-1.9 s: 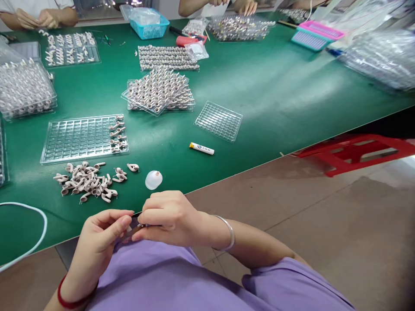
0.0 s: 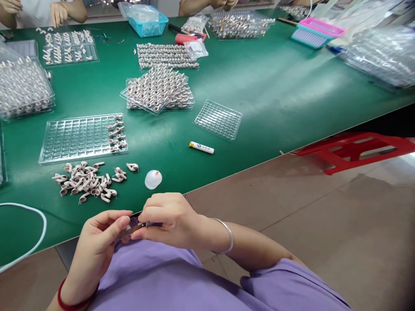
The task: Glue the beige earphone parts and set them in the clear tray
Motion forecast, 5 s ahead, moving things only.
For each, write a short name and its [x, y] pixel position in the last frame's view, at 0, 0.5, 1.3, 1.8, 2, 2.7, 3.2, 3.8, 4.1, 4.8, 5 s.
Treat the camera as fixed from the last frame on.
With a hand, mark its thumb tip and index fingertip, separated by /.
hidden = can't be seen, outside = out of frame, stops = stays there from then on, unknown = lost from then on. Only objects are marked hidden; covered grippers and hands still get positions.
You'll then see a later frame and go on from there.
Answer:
light blue utility knife: [143, 225] [146, 217] [145, 217] [147, 217] [156, 220] [152, 214] [148, 213] [137, 220] [134, 217] [145, 224] [145, 225]
beige earphone part: [127, 228] [129, 224] [125, 224] [126, 226] [128, 225] [131, 233] [128, 229] [103, 222] [103, 222] [106, 222] [107, 223]
left hand: [131, 218]/[129, 213] [126, 218]/[124, 215] [126, 218]/[123, 216] [125, 220]/[123, 221] [125, 223]/[122, 226] [117, 238]/[128, 230] [118, 235]/[126, 227] [101, 231]/[105, 221] [100, 232]/[103, 221] [100, 230]/[105, 222] [100, 232]/[106, 224]
right hand: [131, 237]/[149, 230] [134, 234]/[147, 221] [131, 230]/[147, 223] [133, 233]/[145, 222] [131, 243]/[134, 224] [127, 222]/[136, 230] [140, 223]/[141, 217] [133, 219]/[132, 220] [134, 217]/[125, 216] [133, 220]/[120, 206] [135, 222]/[119, 205]

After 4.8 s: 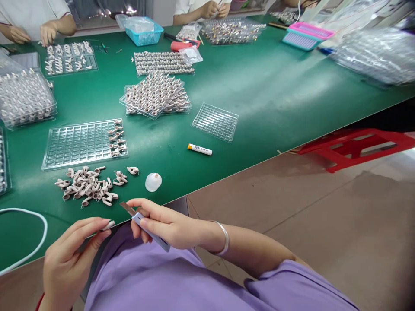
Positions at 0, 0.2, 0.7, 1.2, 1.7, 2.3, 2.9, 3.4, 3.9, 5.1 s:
light blue utility knife: [147, 226] [147, 227] [127, 224] [128, 225] [130, 226] [133, 231] stops
beige earphone part: [109, 225] [110, 225] [118, 231] [121, 231] [122, 232] [125, 236] stops
left hand: [103, 233]/[108, 225] [103, 234]/[109, 226] [103, 241]/[116, 232] [108, 241]/[120, 233] [109, 243]/[120, 235] [108, 243]/[124, 238] [112, 243]/[122, 237] [111, 243]/[122, 238] stops
right hand: [135, 222]/[122, 209] [137, 224]/[121, 208] [125, 231]/[125, 223] [125, 233]/[129, 225] [127, 234]/[131, 227] [129, 240]/[131, 235] [129, 237]/[133, 230] [129, 236]/[132, 228] [131, 237]/[136, 231] [130, 237]/[136, 231]

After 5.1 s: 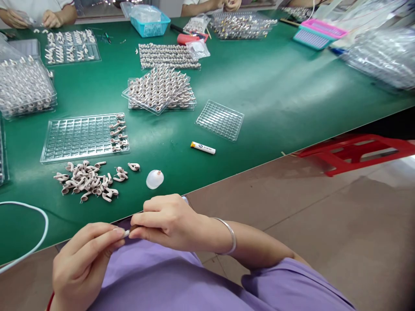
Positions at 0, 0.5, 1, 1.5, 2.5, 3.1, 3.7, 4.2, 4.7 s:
light blue utility knife: [134, 226] [134, 226] [133, 228] [154, 221] [151, 223] stops
left hand: [113, 241]/[124, 237] [115, 241]/[124, 237] [114, 240]/[122, 237] [105, 249]/[120, 242] [106, 243]/[120, 236] stops
right hand: [130, 234]/[136, 228] [131, 235]/[135, 226] [130, 234]/[136, 228] [127, 241]/[131, 233] [127, 233]/[134, 228] [127, 234]/[135, 228] [126, 233]/[135, 228] [127, 238]/[136, 233] [124, 240]/[130, 238]

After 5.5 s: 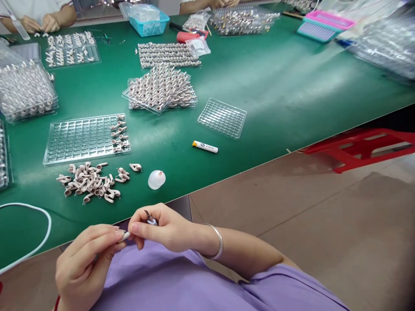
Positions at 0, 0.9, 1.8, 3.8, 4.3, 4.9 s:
light blue utility knife: [151, 220] [152, 228] [156, 225] outside outside outside
beige earphone part: [126, 235] [129, 235] [131, 236] [33, 230] [79, 161] hidden
left hand: [115, 242]/[122, 237] [116, 246]/[127, 241] [118, 248]/[130, 243] [25, 242]/[20, 236] [77, 164]/[80, 159] unknown
right hand: [130, 228]/[135, 239] [137, 230]/[131, 238] [135, 233]/[136, 240] outside [170, 225]/[164, 225] [187, 191]/[180, 194]

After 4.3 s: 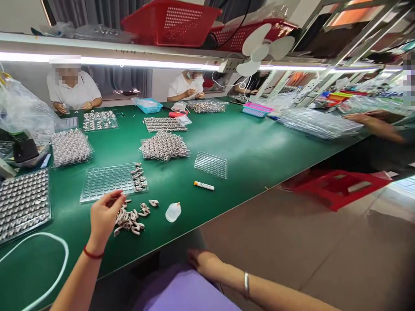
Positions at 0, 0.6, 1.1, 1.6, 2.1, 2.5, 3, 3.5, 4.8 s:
beige earphone part: [123, 195] hidden hidden hidden [164, 196] [163, 219] stops
beige earphone part: hidden hidden hidden hidden hidden hidden [153, 195] [156, 191] [154, 206]
right hand: [195, 269]/[189, 271] [208, 220]/[203, 224] [206, 187]/[201, 181] [184, 211]/[171, 197] [166, 200]/[164, 193] [158, 205]/[155, 204] [157, 201]/[151, 201] [160, 196]/[154, 191] [181, 218]/[175, 203]

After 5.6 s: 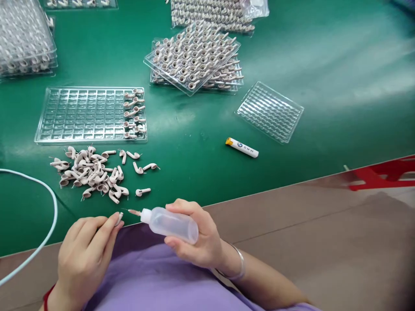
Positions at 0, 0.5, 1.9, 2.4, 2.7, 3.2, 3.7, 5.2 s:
beige earphone part: [119, 218] [133, 229] [139, 242] [115, 216] [116, 216] [116, 217] [116, 217] [133, 231]
translucent glue bottle: [171, 225] [168, 215] [160, 223] [165, 228] [162, 230] [161, 230] [161, 230] [150, 248]
left hand: [113, 226]/[120, 215] [123, 234]/[132, 225] [132, 245]/[139, 239] [115, 220]/[118, 213] [114, 221]/[118, 213] [115, 221]/[119, 214] [115, 221]/[119, 213] [137, 233]/[140, 236]
right hand: [164, 242]/[167, 211] [155, 238]/[159, 204] [150, 252]/[154, 212] [160, 244]/[159, 218] [156, 242]/[154, 218] [155, 242]/[152, 218] [157, 243]/[155, 218] [148, 231]/[145, 233]

